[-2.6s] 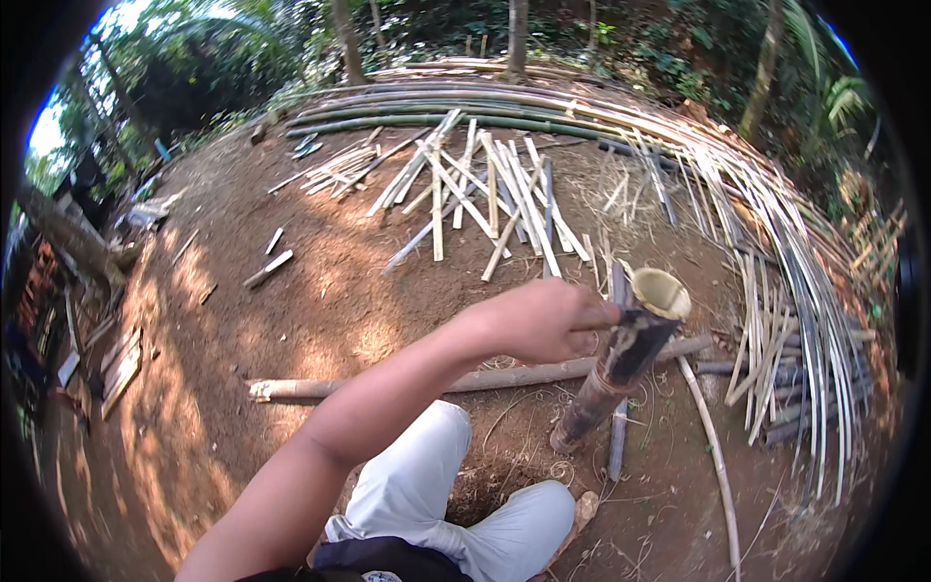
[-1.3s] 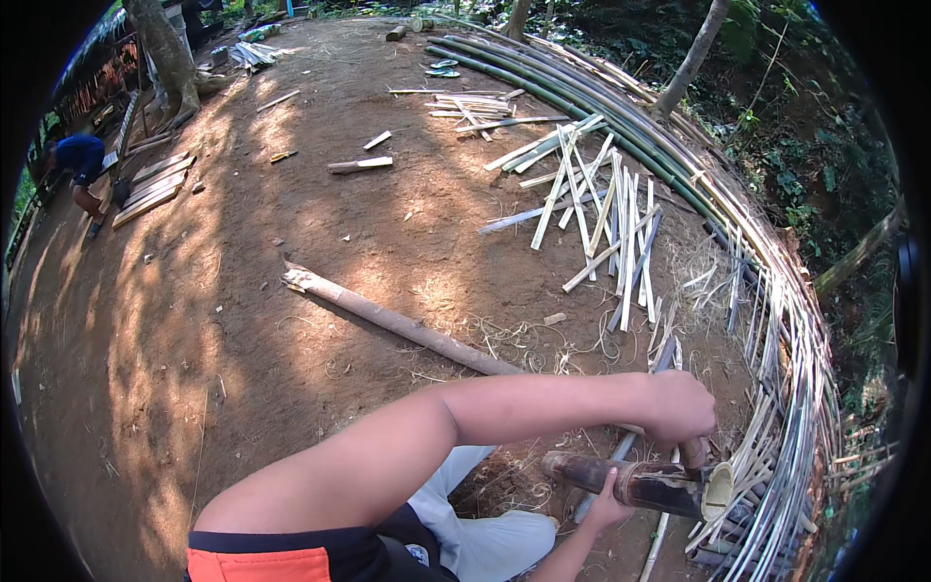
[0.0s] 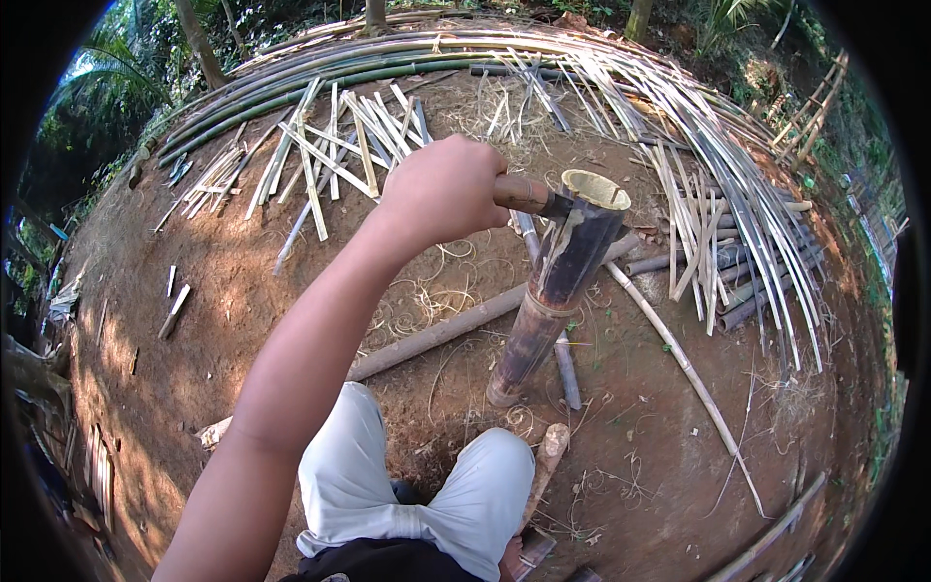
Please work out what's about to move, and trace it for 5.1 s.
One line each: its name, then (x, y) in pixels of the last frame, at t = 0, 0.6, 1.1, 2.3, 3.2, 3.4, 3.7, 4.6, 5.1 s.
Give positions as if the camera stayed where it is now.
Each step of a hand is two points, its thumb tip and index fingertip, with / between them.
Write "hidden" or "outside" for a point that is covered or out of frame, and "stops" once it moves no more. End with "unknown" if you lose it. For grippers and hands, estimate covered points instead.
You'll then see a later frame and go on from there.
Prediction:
dark thick bamboo section: (554, 295) (562, 292) (584, 320) (620, 338) (606, 339) (613, 343) (544, 362) hidden hidden
machete with wooden handle: (550, 204) (562, 214) (599, 260) (610, 323) (593, 343) (603, 350) (538, 346) hidden hidden
rough wooden club: (541, 477) (563, 494) (760, 338) (651, 309) (667, 290) (765, 255) (592, 276) hidden hidden
left hand: (492, 218)/(485, 196) (522, 240)/(510, 221) (551, 283)/(537, 265) (576, 347)/(552, 342) (542, 367)/(531, 361) (541, 376)/(532, 368) (507, 378)/(518, 359) (578, 353)/(576, 338) (587, 339)/(585, 322)
right hand: (505, 527)/(521, 533) (533, 528)/(556, 520) (661, 480)/(741, 425) (667, 457)/(729, 341) (662, 435)/(726, 318) (685, 429)/(764, 312) (609, 448)/(653, 335) (621, 446)/(646, 348) (617, 446)/(643, 346)

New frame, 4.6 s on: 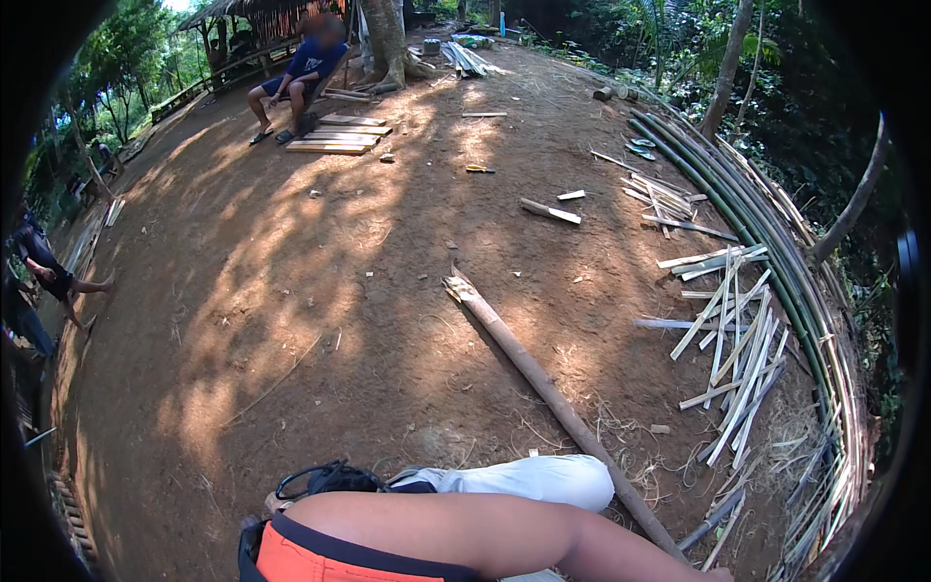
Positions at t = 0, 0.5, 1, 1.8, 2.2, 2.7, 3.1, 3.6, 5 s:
dark thick bamboo section: hidden hidden hidden hidden hidden (645, 559) outside outside outside
left hand: outside outside outside outside outside outside outside outside (654, 578)/(652, 569)

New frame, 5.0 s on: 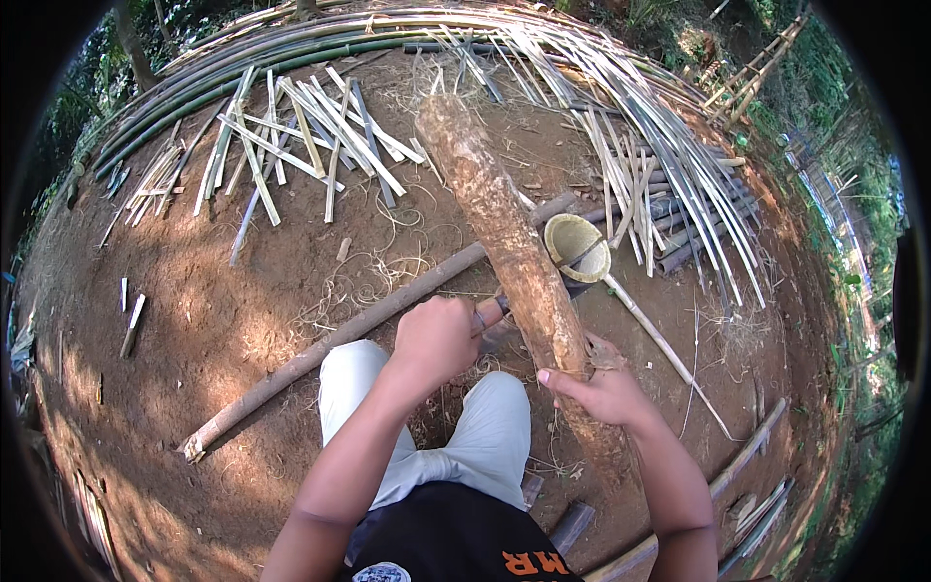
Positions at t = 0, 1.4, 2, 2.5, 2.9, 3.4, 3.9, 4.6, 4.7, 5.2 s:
dark thick bamboo section: (567, 269) (517, 275) (509, 282) (474, 282) (498, 293) (497, 291) (511, 285) (535, 261) (534, 263) (538, 274)
machete with wooden handle: (499, 306) (473, 291) (455, 295) (408, 295) (437, 298) (431, 297) (477, 277) (462, 290) (462, 292) (471, 312)
rough wooden club: (527, 276) (612, 244) (775, 266) (630, 233) (565, 290) (685, 261) (599, 293) (497, 276) (495, 276) (498, 292)
left hand: (468, 325)/(457, 324) (452, 313)/(442, 313) (430, 309)/(416, 316) (387, 311)/(374, 313) (409, 309)/(396, 314) (413, 306)/(400, 311) (440, 293)/(433, 298) (440, 328)/(409, 314) (436, 327)/(413, 316) (435, 347)/(417, 337)
right hand: (541, 368)/(542, 343) (632, 293)/(642, 287) (749, 235)/(731, 240) (610, 305)/(636, 265) (566, 345)/(584, 334) (614, 319)/(636, 295) (581, 352)/(597, 346) (513, 388)/(521, 347) (516, 385)/(527, 344) (523, 375)/(557, 326)

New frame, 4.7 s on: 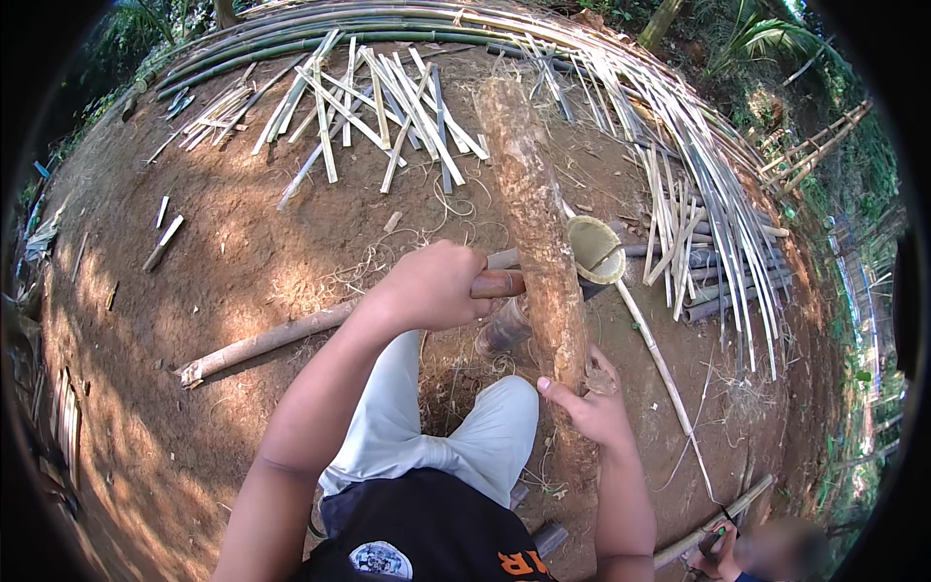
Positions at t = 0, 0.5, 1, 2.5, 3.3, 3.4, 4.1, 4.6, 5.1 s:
dark thick bamboo section: (588, 272) (590, 283) (573, 276) (615, 257) (568, 267) (574, 261) (575, 264) (546, 282) (578, 259)
machete with wooden handle: (516, 282) (520, 302) (556, 282) (558, 279) (548, 272) (553, 269) (548, 281) (535, 276) (521, 284)
rough wooden club: (548, 276) (549, 291) (654, 229) (594, 286) (612, 221) (723, 218) (730, 234) (574, 244) (545, 255)
left hand: (484, 307)/(465, 292) (479, 326)/(463, 313) (519, 309)/(501, 302) (531, 302)/(511, 294) (510, 295)/(494, 282) (518, 297)/(503, 283) (514, 314)/(497, 300) (497, 308)/(482, 295) (479, 314)/(466, 304)
right hand: (543, 381)/(561, 348) (554, 372)/(594, 336) (596, 348)/(630, 308) (586, 371)/(603, 347) (606, 322)/(639, 282) (647, 303)/(683, 268) (653, 313)/(697, 271) (585, 331)/(618, 288) (561, 339)/(587, 303)

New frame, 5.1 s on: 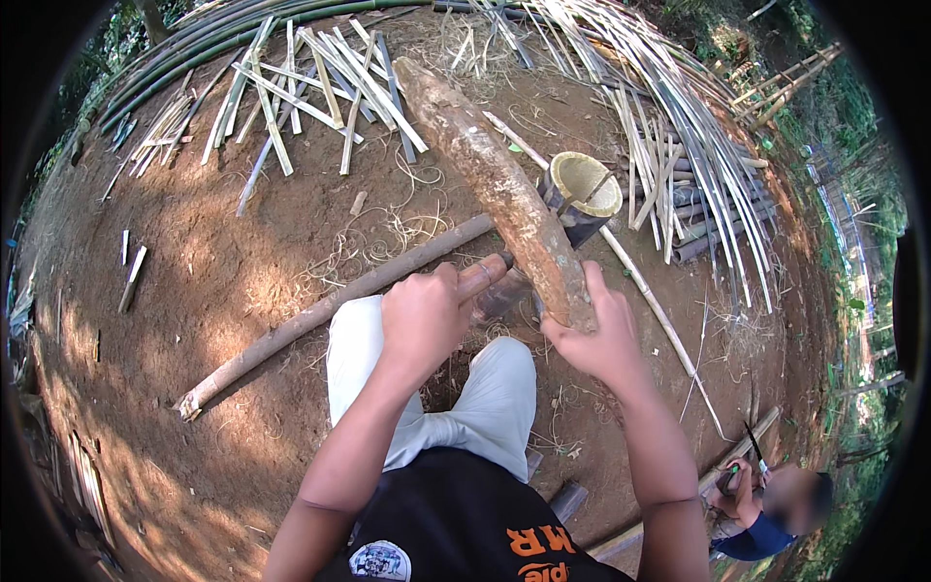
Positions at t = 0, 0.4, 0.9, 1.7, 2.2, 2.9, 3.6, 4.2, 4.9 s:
dark thick bamboo section: (564, 226) (577, 226) (542, 249) (518, 282) (555, 241) (510, 259) (541, 266) (535, 260) (553, 260)
machete with wooden handle: (503, 262) (502, 270) (500, 273) (500, 282) (490, 289) (450, 288) (492, 293) (482, 287) (501, 294)
rough wooden club: (527, 226) (534, 228) (687, 214) (570, 225) (507, 239) (651, 243) (605, 275) (618, 244) (605, 274)
left hand: (462, 301)/(445, 293) (455, 317)/(438, 311) (455, 307)/(439, 305) (469, 308)/(451, 304) (458, 315)/(447, 311) (429, 310)/(406, 304) (481, 304)/(461, 300) (463, 299)/(448, 302) (477, 304)/(461, 313)
right hand: (557, 318)/(580, 273) (555, 328)/(590, 275) (583, 312)/(626, 255) (571, 329)/(613, 272) (524, 344)/(562, 290) (619, 330)/(673, 305) (593, 335)/(637, 301) (606, 311)/(645, 280) (601, 310)/(634, 277)

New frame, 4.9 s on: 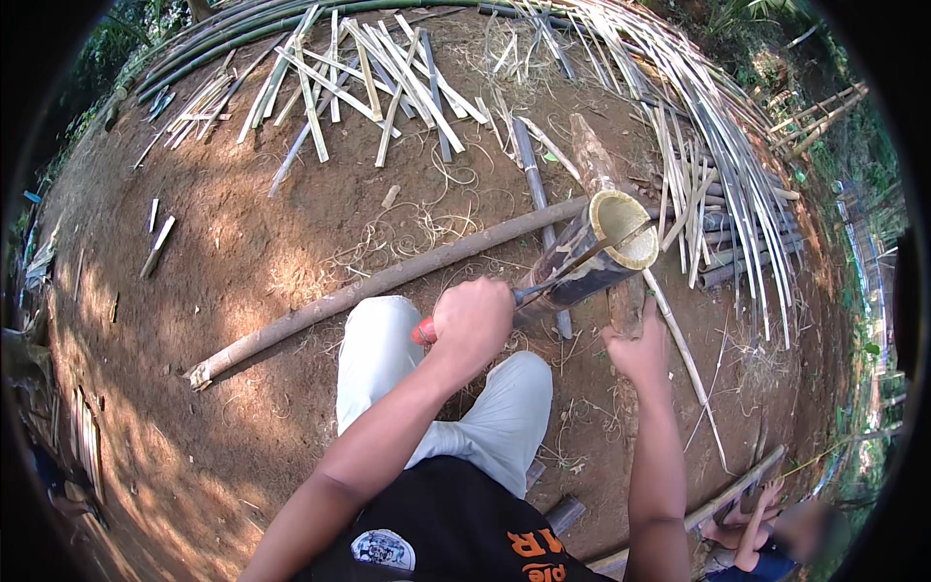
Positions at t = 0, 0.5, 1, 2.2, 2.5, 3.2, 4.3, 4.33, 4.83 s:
dark thick bamboo section: (575, 269) (564, 263) (560, 260) (532, 256) (546, 257) (560, 272) (551, 268) stops
machete with wooden handle: (519, 297) (497, 299) (484, 308) (468, 314) (478, 316) (494, 315) (494, 315) (494, 315) (483, 280)
rough wooden club: (626, 288) (693, 232) (704, 226) (583, 339) (545, 379) (533, 336) stops
left hand: (495, 305)/(479, 313) (480, 313)/(469, 312) (480, 318)/(470, 317) (457, 322)/(445, 324) (472, 327)/(455, 328) (568, 171)/(555, 184) (609, 139)/(574, 162) (603, 134)/(570, 157) (452, 296)/(435, 282)
right hand: (617, 324)/(654, 293) (635, 315)/(668, 290) (660, 306)/(688, 281) (561, 379)/(588, 373) (527, 418)/(544, 413) (581, 248)/(600, 243) (569, 231)/(594, 228) (566, 224)/(592, 222) (549, 176)/(575, 179)

